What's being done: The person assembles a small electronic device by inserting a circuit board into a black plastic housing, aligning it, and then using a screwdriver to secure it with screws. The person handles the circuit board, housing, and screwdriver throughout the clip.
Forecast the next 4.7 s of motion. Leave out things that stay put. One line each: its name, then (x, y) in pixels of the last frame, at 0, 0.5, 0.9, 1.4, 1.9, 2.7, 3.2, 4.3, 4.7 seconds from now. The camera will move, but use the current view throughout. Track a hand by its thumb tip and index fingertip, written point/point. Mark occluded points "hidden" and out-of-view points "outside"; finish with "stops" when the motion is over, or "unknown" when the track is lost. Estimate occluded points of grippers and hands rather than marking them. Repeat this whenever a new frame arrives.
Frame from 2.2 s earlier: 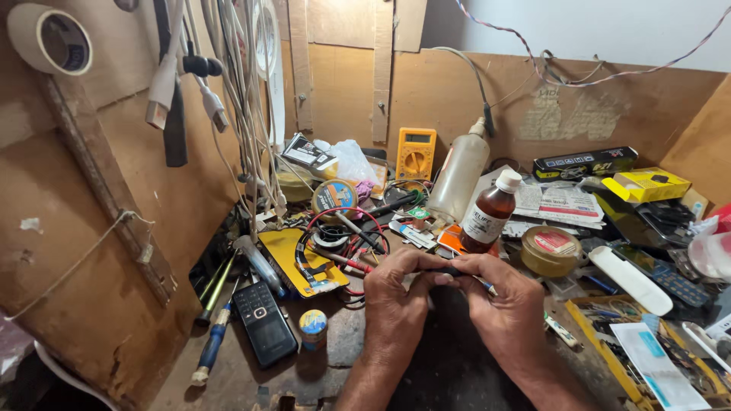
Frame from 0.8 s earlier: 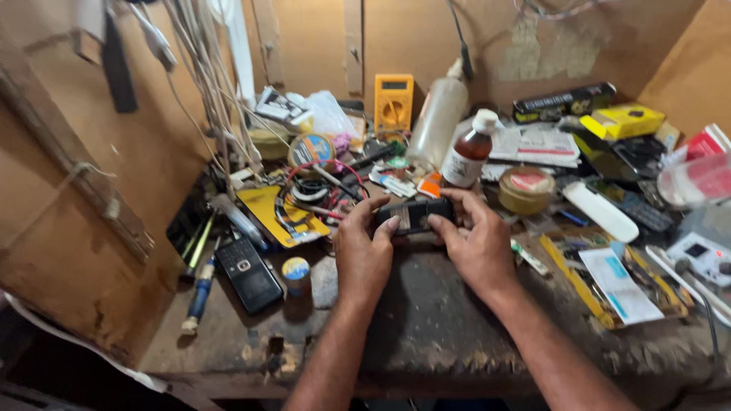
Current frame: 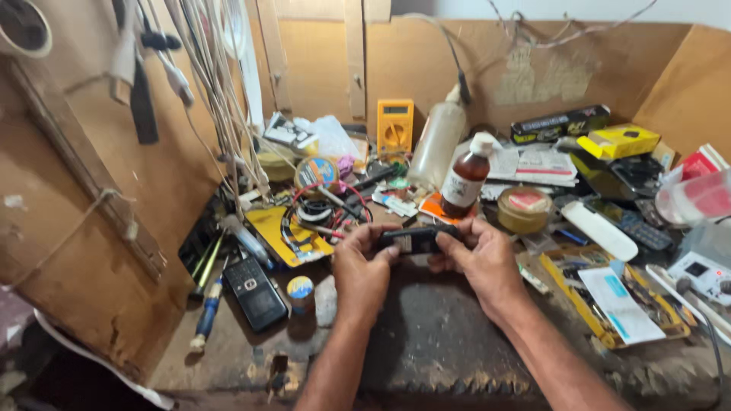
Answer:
black plastic phone housing: (418, 240) (423, 245) (421, 252) (415, 232) (422, 226) (436, 237) (420, 238) (429, 230) (421, 231)
left hand: (400, 245)/(397, 227) (403, 243)/(406, 229) (409, 252)/(413, 241) (404, 243)/(407, 223) (407, 232)/(411, 213) (423, 239)/(424, 233) (403, 240)/(404, 227) (414, 234)/(412, 216) (402, 226)/(400, 218)
right hand: (441, 236)/(442, 231) (429, 240)/(432, 235) (423, 249)/(425, 244) (423, 239)/(426, 218) (435, 232)/(439, 223) (439, 244)/(446, 237) (428, 244)/(434, 235) (436, 228)/(438, 218) (428, 230)/(431, 219)

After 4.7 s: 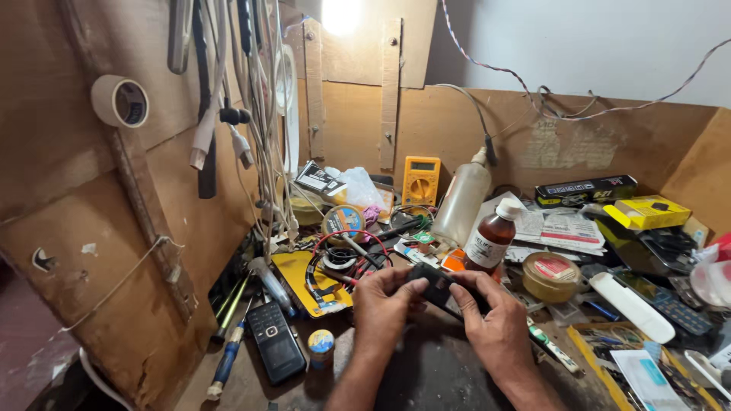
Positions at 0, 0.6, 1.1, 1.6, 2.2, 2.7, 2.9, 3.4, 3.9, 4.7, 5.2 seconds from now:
black plastic phone housing: (443, 289) (436, 298) (434, 300) (431, 302) (435, 313) (437, 312) stops
blue-handled screwdriver: (228, 355) (228, 355) (228, 355) (228, 355) (228, 355) (228, 355) (228, 355) (228, 355) (228, 355) (262, 367) (252, 354)
right hand: (451, 290)/(454, 277) (452, 290)/(455, 284) (448, 296)/(450, 286) (446, 297)/(449, 289) (520, 327)/(537, 328) (507, 332)/(521, 321) (504, 326)/(521, 306) (278, 349)/(288, 344) (249, 336)/(254, 335) (258, 341)/(252, 338) (308, 285)/(308, 251)

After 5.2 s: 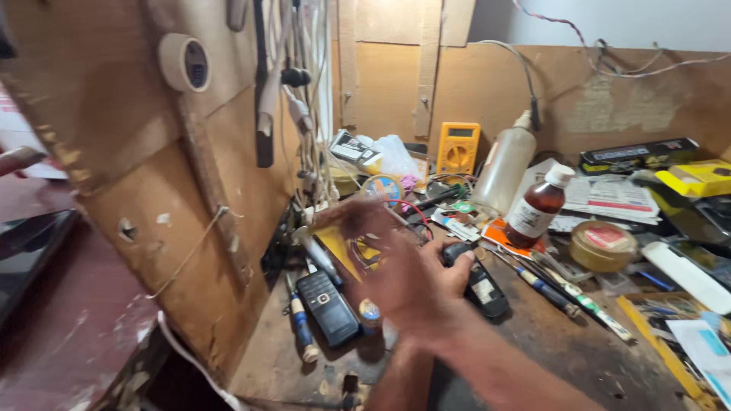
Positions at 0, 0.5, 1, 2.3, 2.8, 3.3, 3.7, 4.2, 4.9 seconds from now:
yellow-green screwdriver with black cap: hidden (535, 215) (507, 222) (491, 223) (494, 215) (491, 215) (492, 218) stops
right hand: (349, 254)/(347, 220) (544, 212)/(571, 191) (508, 225)/(528, 197) (483, 227)/(496, 212) (469, 218)/(492, 203) (472, 220)/(490, 204) (475, 218)/(498, 202) stops

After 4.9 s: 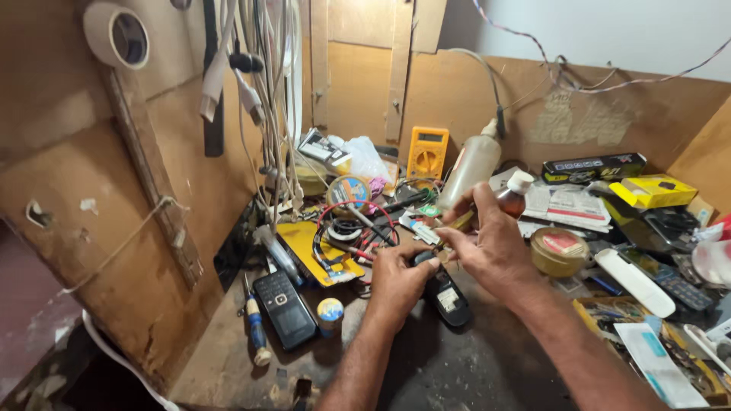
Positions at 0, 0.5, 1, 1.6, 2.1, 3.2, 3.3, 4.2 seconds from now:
yellow-green screwdriver with black cap: (459, 224) (456, 223) (457, 225) (457, 223) (455, 220) (503, 216) (512, 225) (487, 254)
right hand: (438, 227)/(462, 209) (437, 227)/(459, 209) (438, 225)/(460, 206) (436, 222)/(460, 204) (441, 232)/(458, 208) (499, 206)/(516, 185) (501, 216)/(514, 198) (479, 259)/(483, 240)

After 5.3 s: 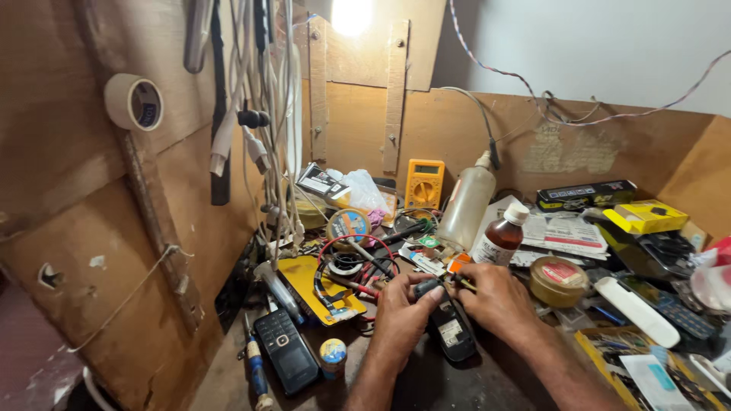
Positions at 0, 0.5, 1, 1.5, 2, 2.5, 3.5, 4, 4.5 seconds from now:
yellow-green screwdriver with black cap: (464, 282) (483, 269) (471, 278) (476, 282) (470, 270) (471, 280) (490, 262) (488, 262) (475, 266)
left hand: (440, 292)/(432, 279) (449, 303)/(435, 282) (460, 314)/(457, 284) (459, 314)/(458, 288) (456, 306)/(457, 287) (459, 306)/(458, 287) (446, 301)/(443, 287) stops
right hand: (456, 290)/(459, 282) (475, 271)/(486, 271) (453, 285)/(462, 281) (458, 286)/(463, 283) (461, 280)/(465, 277) (455, 285)/(465, 281) (486, 254)/(479, 244) (471, 264)/(512, 223) (463, 267)/(493, 230)

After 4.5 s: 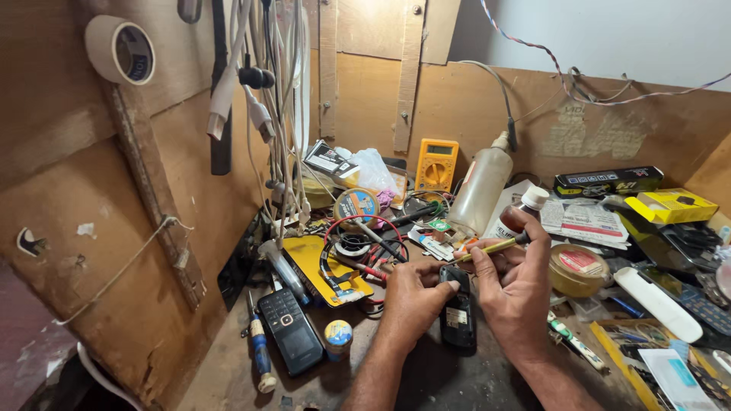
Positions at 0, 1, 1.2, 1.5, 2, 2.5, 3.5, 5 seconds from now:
black plastic phone housing: (457, 308) (458, 307) (458, 306) (457, 307) (458, 307) (460, 307) (447, 305) (422, 285)
yellow-green screwdriver with black cap: (489, 250) (486, 251) (487, 250) (489, 251) (488, 252) (478, 255) (511, 260) (472, 294)
left hand: (455, 287)/(456, 271) (455, 287)/(455, 267) (455, 287)/(456, 267) (455, 286)/(455, 270) (455, 286)/(456, 268) (457, 287)/(457, 268) (450, 295)/(442, 268) (425, 290)/(418, 273)
right hand: (475, 251)/(510, 213) (472, 253)/(506, 213) (473, 252)/(506, 215) (475, 253)/(507, 214) (475, 255)/(506, 216) (468, 258)/(496, 218) (505, 257)/(542, 226) (455, 308)/(458, 301)

